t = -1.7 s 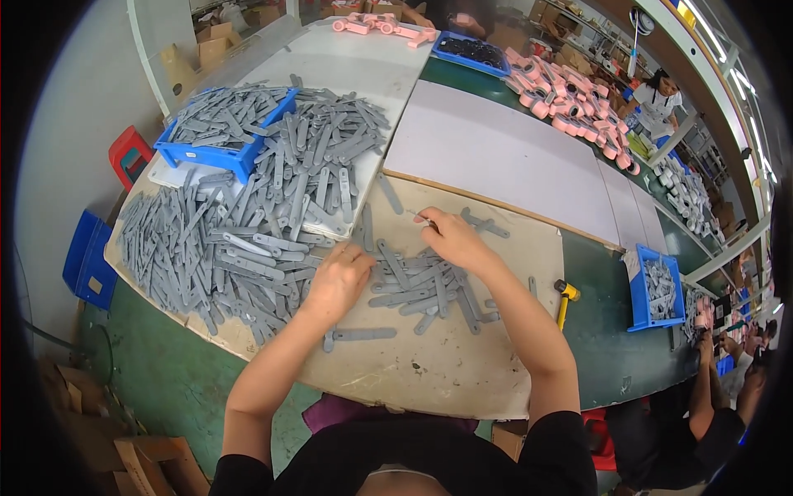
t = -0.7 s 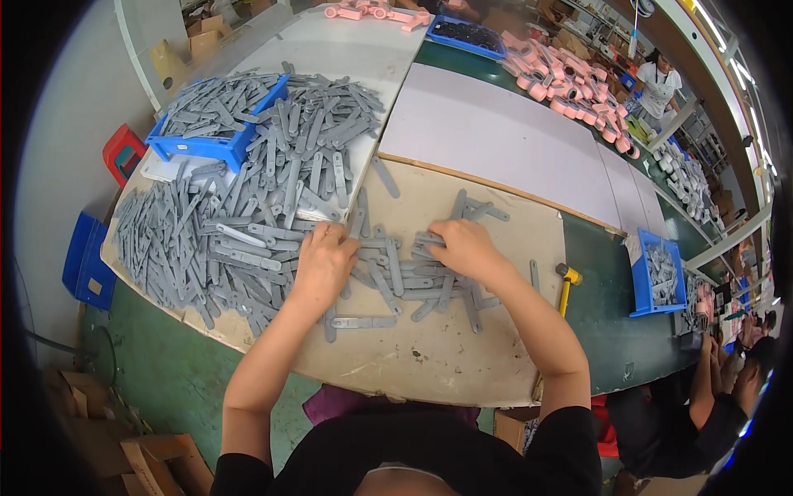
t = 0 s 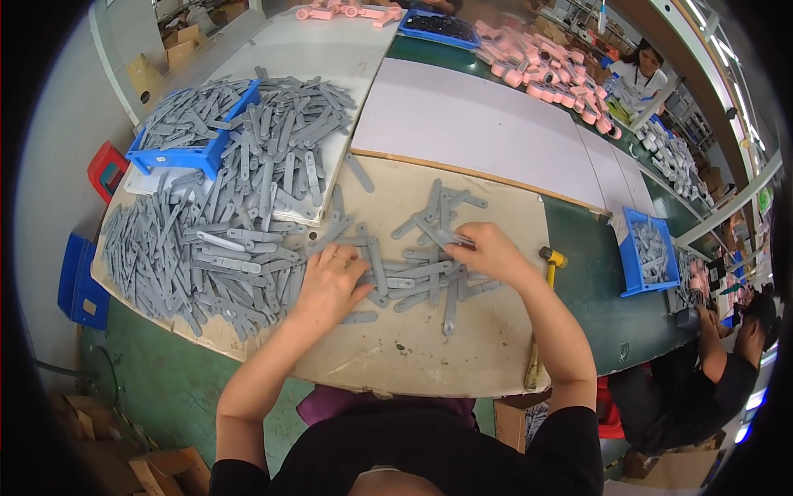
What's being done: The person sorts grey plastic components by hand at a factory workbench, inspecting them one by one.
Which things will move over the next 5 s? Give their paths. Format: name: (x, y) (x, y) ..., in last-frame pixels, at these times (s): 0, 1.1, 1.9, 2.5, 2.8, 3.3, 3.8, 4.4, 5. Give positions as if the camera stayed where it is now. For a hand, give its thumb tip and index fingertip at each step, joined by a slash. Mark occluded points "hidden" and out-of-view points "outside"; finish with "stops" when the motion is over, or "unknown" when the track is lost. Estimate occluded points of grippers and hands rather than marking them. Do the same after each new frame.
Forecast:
small handful of grey plastic strips: (455, 239) (489, 261) (492, 302) (502, 211) (477, 208) (516, 248) (500, 289) (458, 202) (460, 205)
large bunch of grey plastic strips: hidden hidden (430, 228) (430, 228) (443, 219) (445, 209) stops
grey plastic strip: hidden hidden (513, 308) (513, 308) (513, 308) (513, 308) (504, 295) hidden hidden
left hand: (367, 293)/(367, 264) (378, 227)/(375, 227) (365, 280)/(374, 236) (378, 243)/(374, 228) (412, 208)/(395, 195) (456, 232)/(426, 179) (439, 210)/(410, 185) (442, 228)/(418, 191) (453, 201)/(432, 176)
right hand: (450, 249)/(460, 249) (492, 283)/(490, 255) (494, 313)/(495, 295) (495, 218)/(504, 218) (473, 217)/(472, 224) (525, 260)/(528, 255) (504, 307)/(508, 298) (449, 212)/(458, 213) (446, 213)/(442, 216)

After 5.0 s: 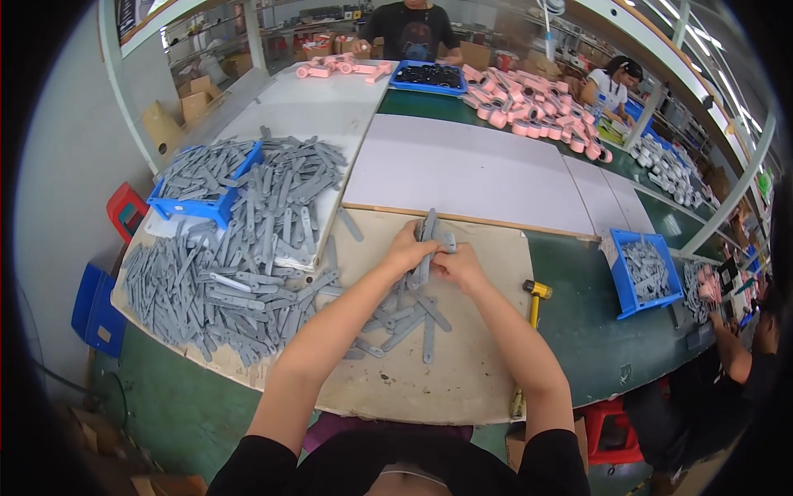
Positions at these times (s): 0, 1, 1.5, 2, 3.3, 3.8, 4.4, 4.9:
small handful of grey plastic strips: (444, 248) (449, 284) (441, 300) (401, 325) (257, 258) (327, 286) (416, 315) (326, 315)
large bunch of grey plastic strips: (424, 248) (185, 227) (193, 227) hidden hidden hidden hidden hidden
left hand: (436, 245)/(418, 223) (201, 224)/(188, 224) (201, 224)/(188, 214) (335, 311)/(334, 277) (209, 232)/(204, 221) (227, 260)/(217, 240) (285, 358)/(286, 335) (291, 331)/(293, 317)
right hand: (431, 257)/(428, 259) (435, 299)/(433, 299) (435, 314)/(442, 304) (413, 340)/(392, 316) (256, 278)/(264, 263) (385, 315)/(402, 299) (415, 322)/(410, 306) (333, 322)/(330, 311)

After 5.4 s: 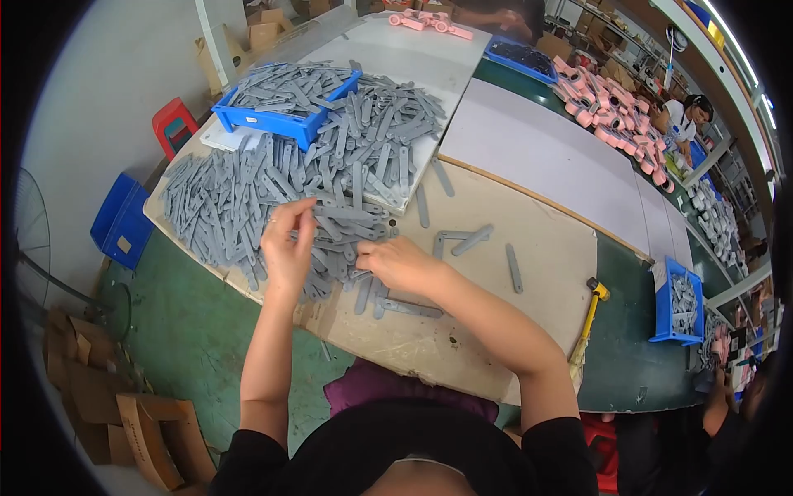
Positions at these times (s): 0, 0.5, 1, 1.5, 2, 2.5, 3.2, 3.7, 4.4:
small handful of grey plastic strips: (361, 270) (397, 233) (446, 236) (432, 292) (419, 307) (527, 243) (473, 242) (635, 257) hidden
bunch of grey plastic strips: hidden hidden hidden hidden (459, 245) (459, 245) (467, 249) (470, 247) (441, 241)
left hand: (307, 216)/(312, 203) (271, 247)/(271, 236) (409, 278)/(381, 244) (377, 282)/(371, 266) (376, 251)/(381, 246) (410, 250)/(399, 229) (459, 251)/(452, 229) (455, 259)/(452, 233) (427, 251)/(428, 226)
right hand: (379, 272)/(368, 267) (387, 250)/(381, 237) (448, 213)/(442, 226) (431, 308)/(445, 296) (423, 325)/(436, 312) (523, 257)/(536, 259) (467, 257)/(468, 269) (627, 260)/(632, 261) (669, 274)/(672, 278)

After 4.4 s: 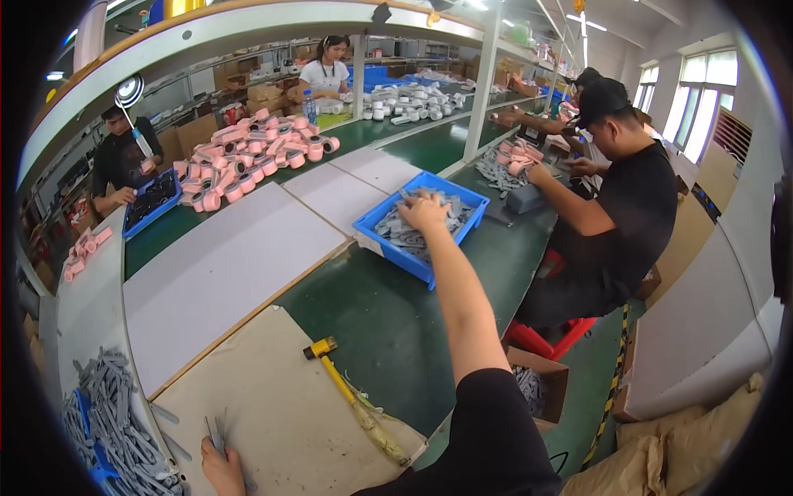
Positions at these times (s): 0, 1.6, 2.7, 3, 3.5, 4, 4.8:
bunch of grey plastic strips: (219, 440) (156, 484) hidden hidden hidden hidden hidden
grey plastic strip: (165, 413) (165, 413) (174, 422) (104, 431) hidden hidden hidden
grey plastic strip: hidden (242, 481) (242, 481) (242, 481) (248, 481) (124, 442) hidden
grey plastic strip: (177, 446) (177, 446) (185, 426) (110, 432) hidden hidden hidden
left hand: (224, 453)/(205, 439) (153, 473)/(144, 461) unknown
right hand: (396, 210)/(406, 203) (358, 207)/(358, 195) (189, 420)/(192, 413) (97, 417)/(110, 420) (263, 475)/(248, 463) (135, 438)/(137, 434) (166, 442)/(163, 434)

